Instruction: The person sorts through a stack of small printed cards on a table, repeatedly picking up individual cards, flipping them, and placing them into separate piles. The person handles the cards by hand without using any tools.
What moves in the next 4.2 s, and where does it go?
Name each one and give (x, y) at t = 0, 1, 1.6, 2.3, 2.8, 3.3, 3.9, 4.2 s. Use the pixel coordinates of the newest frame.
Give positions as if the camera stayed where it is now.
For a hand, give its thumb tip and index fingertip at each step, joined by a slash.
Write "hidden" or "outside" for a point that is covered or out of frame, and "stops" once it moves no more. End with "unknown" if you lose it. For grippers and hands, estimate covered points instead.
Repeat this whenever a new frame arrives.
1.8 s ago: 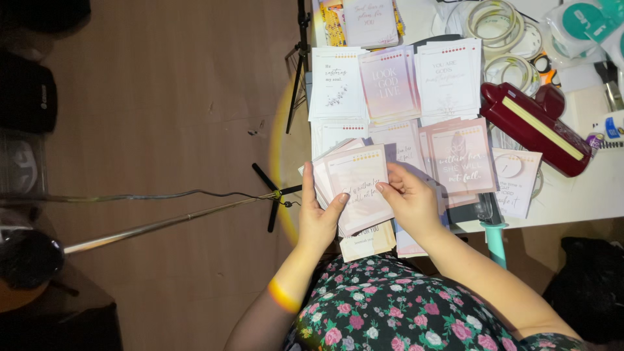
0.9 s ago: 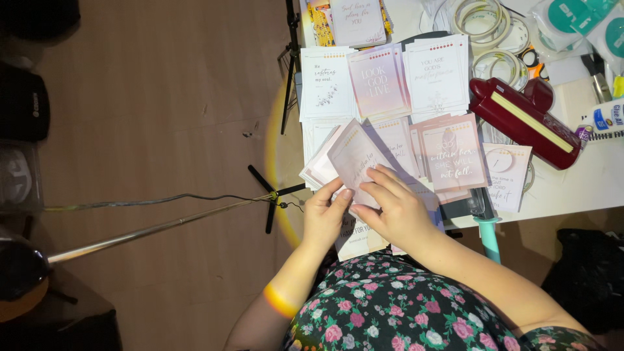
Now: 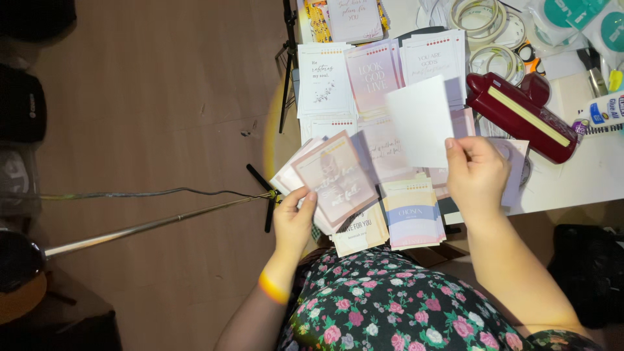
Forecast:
stack of printed cards: (327, 180) (328, 188) (341, 184) (348, 188) (350, 191) (366, 194) (358, 190) (349, 190)
pale pink script quote card: (421, 124) (386, 143) (392, 144) stops
dusty pink feather quote card: (334, 179) (336, 186) (356, 179) (367, 182) (377, 185) (415, 181) (497, 121) (456, 143)
"the plans I have for you" card: hidden hidden hidden hidden (359, 197) (382, 194) (373, 186) (365, 186)
left hand: (312, 197)/(309, 188) (315, 203)/(314, 196) (343, 199)/(341, 188) (351, 202)/(348, 191) (352, 204)/(348, 193) (358, 209)/(357, 197) (343, 206)/(342, 197) (337, 206)/(336, 196)
right hand: (453, 141)/(452, 148) (374, 163)/(376, 162) (349, 211)/(356, 191) (365, 211)/(369, 204) (376, 206)/(377, 206) (428, 193)/(426, 198) (476, 161)/(488, 142) (436, 160)/(439, 165)

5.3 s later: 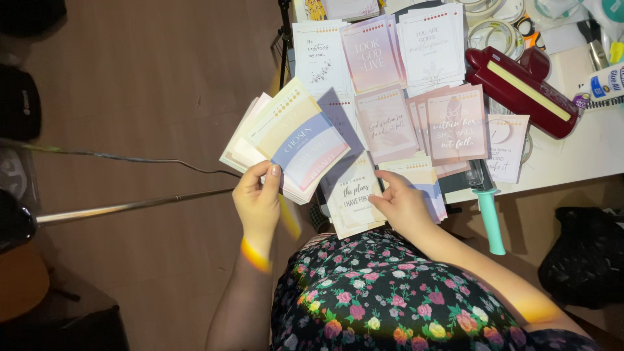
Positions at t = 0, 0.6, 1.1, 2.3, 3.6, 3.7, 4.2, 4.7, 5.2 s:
stack of printed cards: (283, 144) (339, 175) (342, 179) (348, 180) (335, 179) (338, 178) (344, 180) stops
"the plans I have for you" card: (354, 193) (355, 225) stops
striped "Chosen" card: (297, 141) (372, 183) (410, 191) (405, 205) stops
pale pink script quote card: hidden hidden (349, 181) (413, 177) (383, 120) stops
dusty pink feather quote card: hidden hidden hidden (356, 182) (341, 178) (344, 177) (355, 189) (434, 156) (466, 121)
left hand: (275, 168)/(275, 166) (341, 194)/(341, 189) (333, 187)/(286, 152) (331, 177)/(298, 150) (315, 178)/(275, 157) (320, 177)/(278, 155) (331, 180)/(296, 157) (323, 180)/(295, 155) (324, 180)/(296, 155)
right hand: (371, 199)/(376, 176) (404, 178)/(406, 161) (422, 186)/(429, 162) (434, 167)/(441, 161) (373, 145)/(371, 136) (371, 169)/(371, 152) (379, 178)/(383, 172) (457, 143)/(447, 146) (421, 123)/(424, 124)

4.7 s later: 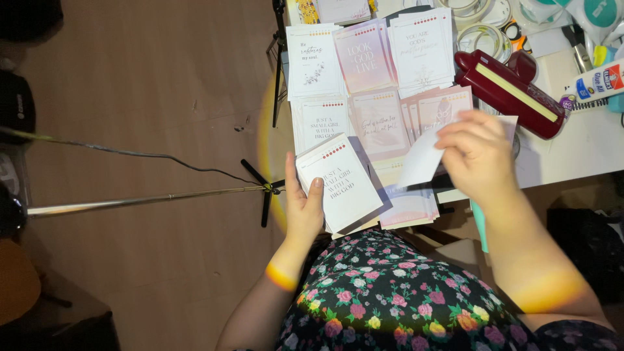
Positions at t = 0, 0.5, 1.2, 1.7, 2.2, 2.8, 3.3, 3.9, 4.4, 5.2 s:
stack of printed cards: (338, 183) (342, 184) (348, 178) (348, 179) (329, 184) (299, 197) (312, 187) (326, 181) (325, 186) (331, 184)
dusty pink feather quote card: (426, 156) (457, 122) (451, 127) stops
white "Just a small girl" card: (340, 184) (344, 184) (352, 177) (356, 177) (375, 152) (321, 133) (320, 121) stops
white "You are God's masterpiece" card: hidden hidden hidden hidden (329, 185) (297, 199) (310, 190) (327, 183) (349, 169) (336, 172)
left hand: (317, 180)/(289, 156) (318, 181)/(291, 156) (334, 183)/(290, 158) (333, 182)/(325, 158) (312, 188)/(306, 170) (283, 201)/(275, 186) (297, 191)/(288, 178) (317, 185)/(303, 169) (309, 187)/(278, 168) (309, 182)/(317, 189)
right hand: (448, 142)/(439, 146) (413, 124)/(417, 126) (385, 169)/(385, 149) (374, 178)/(378, 156) (391, 163)/(395, 159) (341, 140)/(346, 110) (342, 167)/(339, 155) (351, 184)/(357, 161) (372, 171)/(381, 148) (371, 189)/(376, 155)

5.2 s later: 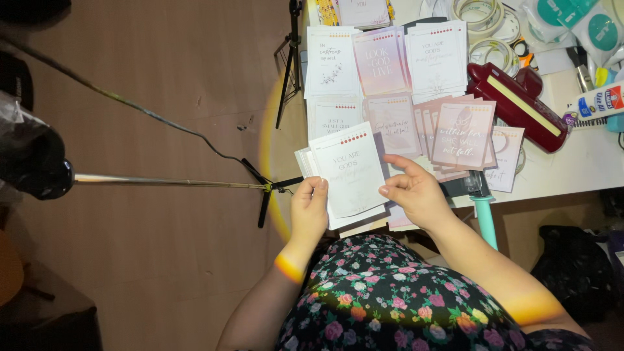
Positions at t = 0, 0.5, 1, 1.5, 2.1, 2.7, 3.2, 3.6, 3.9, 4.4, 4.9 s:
white "You are God's masterpiece" card: (350, 171) (429, 66) (434, 64) stops
white "He restores my soul" card: hidden (339, 178) (337, 175) (348, 172) (345, 179) (350, 182) (355, 188) (363, 200) (362, 198) (359, 196) (359, 192)
left hand: (319, 180)/(327, 187) (319, 184)/(302, 158) (320, 184)/(285, 161) (335, 181)/(293, 157) (313, 182)/(292, 158) (317, 181)/(323, 172) (332, 189)/(336, 188) (338, 192)/(342, 192) (337, 188)/(342, 189) stops
right hand: (380, 190)/(386, 157) (448, 81)/(462, 64) (444, 69)/(460, 51) (369, 168)/(375, 147) (363, 176)/(365, 154) (364, 182)/(371, 153) (379, 173)/(381, 152) (394, 158)/(385, 156) (379, 169)/(384, 154) (388, 163)/(375, 164) (390, 152)/(382, 152)

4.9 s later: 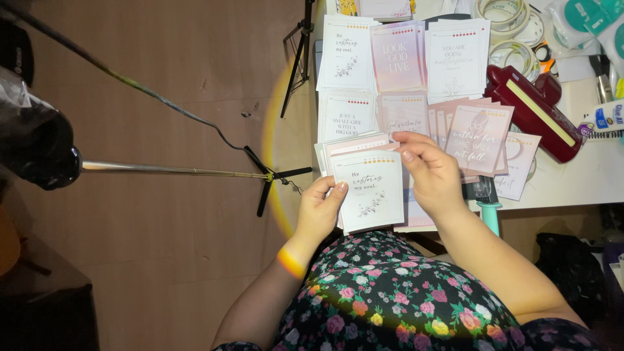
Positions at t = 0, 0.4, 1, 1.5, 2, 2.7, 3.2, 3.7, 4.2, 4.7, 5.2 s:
stack of printed cards: (359, 179) (356, 180) (359, 173) (357, 172) (331, 168) (313, 185) (332, 177) (340, 172) (360, 162) (366, 156) (367, 153)
dusty pink feather quote card: (479, 139) (479, 139) (479, 139) (479, 139) (479, 139) (479, 139) (479, 139) (465, 132) (474, 122) stops
white "He restores my soul" card: (370, 191) (368, 192) (374, 201) (369, 204) (351, 178) (345, 51) stops
purple-pink "Look to God and Live" card: hidden hidden hidden hidden hidden (321, 192) (339, 183) (351, 177) (370, 168) (376, 160) (378, 158)
left hand: (345, 183)/(349, 183) (345, 183)/(348, 183) (350, 191)/(353, 192) (343, 186)/(348, 188) (313, 173)/(319, 173) (291, 186)/(296, 182) (310, 177)/(312, 176) (322, 169)/(324, 172) (344, 160)/(344, 161) (356, 157)/(353, 159) (356, 155)/(354, 155)
right hand: (405, 152)/(396, 151) (388, 166)/(388, 158) (407, 166)/(393, 163) (397, 179)/(392, 178) (376, 189)/(374, 185) (362, 63)/(366, 50) (367, 108)/(366, 97) (429, 133)/(439, 117) (427, 134)/(429, 126) (395, 144)/(405, 126) (392, 142)/(400, 130)

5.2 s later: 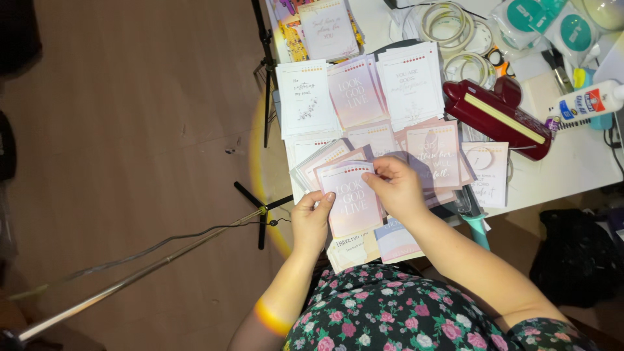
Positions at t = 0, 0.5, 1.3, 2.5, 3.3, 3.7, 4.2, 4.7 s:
stack of printed cards: (343, 190) (339, 188) (318, 198) (315, 185) (352, 190) (357, 195) (354, 199) (345, 208)
purple-pink "Look to God and Live" card: (352, 199) (365, 193) (363, 86) (360, 97) stops
dusty pink feather quote card: hidden (348, 205) (330, 208) (389, 167) (431, 156) stops
pale pink script quote card: hidden hidden hidden (321, 186) (356, 190) (361, 194) (363, 200) (371, 198)
left hand: (332, 194)/(331, 194) (325, 195)/(326, 190) (311, 202)/(299, 189) (298, 197)/(269, 182) (335, 202)/(307, 177) (345, 208)/(308, 183) (336, 210)/(308, 187) (335, 210)/(346, 204)
right hand: (365, 176)/(371, 162) (375, 180)/(373, 172) (371, 74)/(372, 67) (411, 183)/(412, 163) (409, 183)/(414, 170) (385, 197)/(390, 179) (391, 197)/(394, 193) (399, 195)/(403, 195)

